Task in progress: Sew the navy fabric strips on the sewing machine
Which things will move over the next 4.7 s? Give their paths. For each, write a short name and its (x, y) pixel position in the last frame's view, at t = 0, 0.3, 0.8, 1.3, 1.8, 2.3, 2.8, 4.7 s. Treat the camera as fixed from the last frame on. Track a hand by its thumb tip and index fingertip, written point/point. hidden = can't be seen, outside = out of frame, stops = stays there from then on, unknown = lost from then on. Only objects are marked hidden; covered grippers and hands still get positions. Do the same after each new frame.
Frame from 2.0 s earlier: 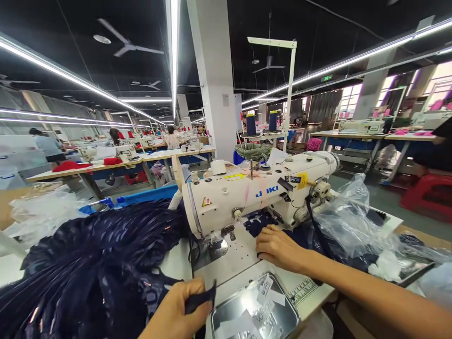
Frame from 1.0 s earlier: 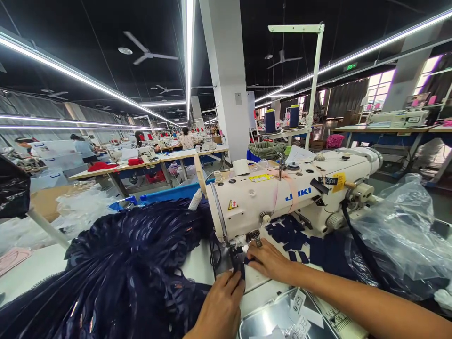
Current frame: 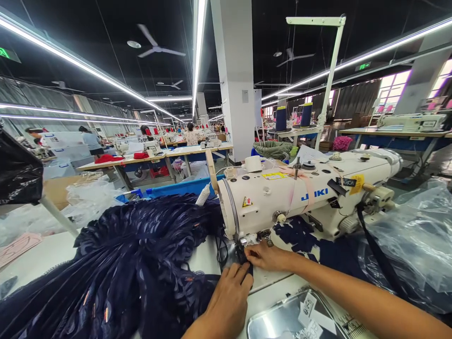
navy strappy garment: (226, 277) (227, 276) (228, 271) (227, 268) (228, 264) (221, 266) (219, 269) (219, 261)
left hand: (237, 300)/(251, 291) (239, 293)/(253, 282) (245, 282)/(253, 269) (243, 274)/(251, 264) (234, 282)/(250, 268) (235, 263)/(244, 261) (228, 267)/(246, 262) (228, 257)/(236, 257)
right hand: (250, 258)/(250, 264) (253, 265)/(249, 269) (256, 257)/(244, 258) (257, 253)/(244, 254) (255, 255)/(246, 253) (252, 262)/(246, 261) (253, 261)/(244, 262) unknown

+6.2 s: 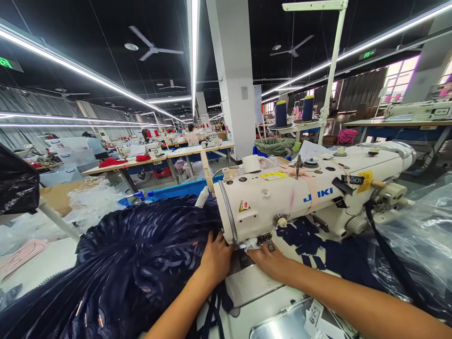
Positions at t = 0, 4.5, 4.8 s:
navy strappy garment: hidden (225, 291) (222, 273)
left hand: (226, 254)/(233, 249) (248, 288)/(257, 295) (247, 275)/(256, 280)
right hand: (259, 252)/(249, 254) outside (281, 235)/(281, 237)

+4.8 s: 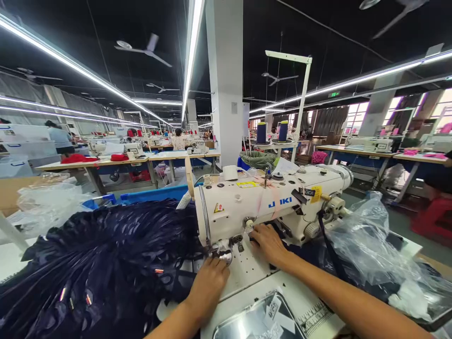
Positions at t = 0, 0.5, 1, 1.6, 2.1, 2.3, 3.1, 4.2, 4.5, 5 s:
navy strappy garment: (194, 277) (188, 289) (192, 292) (191, 290) (189, 290) (191, 289) (194, 284) (191, 280) (191, 286) (191, 282)
small navy fabric tab: hidden (233, 274) (219, 263) (216, 263) (216, 264) (216, 265) (216, 259) stops
left hand: (219, 278)/(226, 283) (206, 307)/(222, 289) (209, 316)/(222, 291) (206, 308)/(221, 297) (206, 309)/(222, 296) (205, 308)/(223, 295) (208, 295)/(223, 283) (203, 276)/(218, 273) (203, 280)/(222, 273) (201, 289)/(217, 276)
right hand: (254, 240)/(253, 243) (235, 280)/(236, 280) (225, 270)/(222, 274) (224, 266)/(223, 273) (228, 272)/(224, 278) (228, 274)/(220, 275) (234, 265)/(220, 263) (224, 271)/(218, 271) (226, 270)/(218, 273) (226, 273)/(221, 274)

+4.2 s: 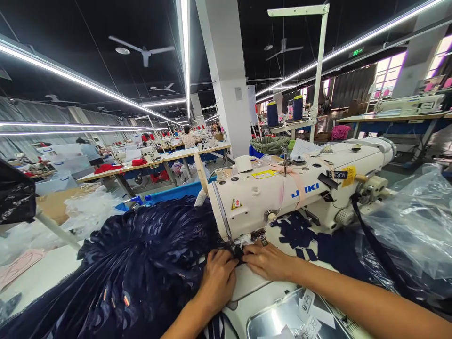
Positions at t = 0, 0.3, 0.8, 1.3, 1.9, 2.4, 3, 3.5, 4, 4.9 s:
navy strappy garment: (218, 273) (215, 278) (216, 272) (216, 267) (212, 270) (215, 274) (216, 272) (213, 273) (212, 285) (199, 307)
left hand: (229, 269)/(243, 265) (228, 273)/(246, 265) (228, 281)/(243, 268) (226, 276)/(243, 264) (221, 267)/(240, 262) (228, 262)/(230, 264) (223, 260)/(230, 251) (223, 254)/(232, 249) (222, 251)/(234, 246) outside
right hand: (249, 263)/(242, 262) (251, 261)/(242, 265) (251, 265)/(245, 266) (250, 264)/(247, 266) (251, 262)/(244, 258) (243, 243)/(241, 245) (248, 249)/(244, 256) (253, 248)/(245, 253) (252, 246)/(244, 250) (232, 319)/(219, 300)

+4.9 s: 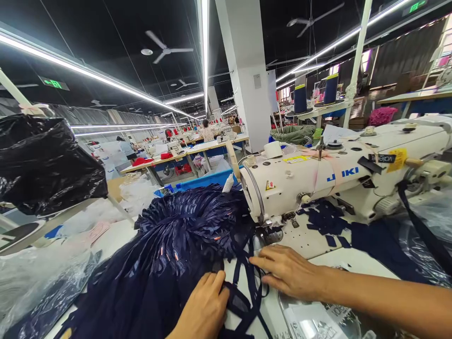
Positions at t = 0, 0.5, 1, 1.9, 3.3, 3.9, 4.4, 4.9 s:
navy strappy garment: (215, 294) (216, 287) (263, 240) (255, 248) (253, 250) (253, 249) (252, 243) (252, 242)
small navy fabric tab: hidden hidden hidden (289, 238) (268, 235) (267, 236) (264, 232) (265, 231)
left hand: (216, 305)/(226, 298) (222, 274)/(226, 281) (276, 245)/(278, 255) (262, 264)/(275, 252) (261, 274)/(276, 263) (263, 268)/(279, 256) (263, 259)/(277, 250) (267, 251)/(277, 244)
right hand: (264, 281)/(251, 265) (267, 295)/(268, 282) (282, 283)/(284, 288) (293, 241)/(297, 245) (276, 239)/(276, 244) (280, 245)/(276, 249) (285, 237)/(270, 239) (285, 235)/(269, 234)

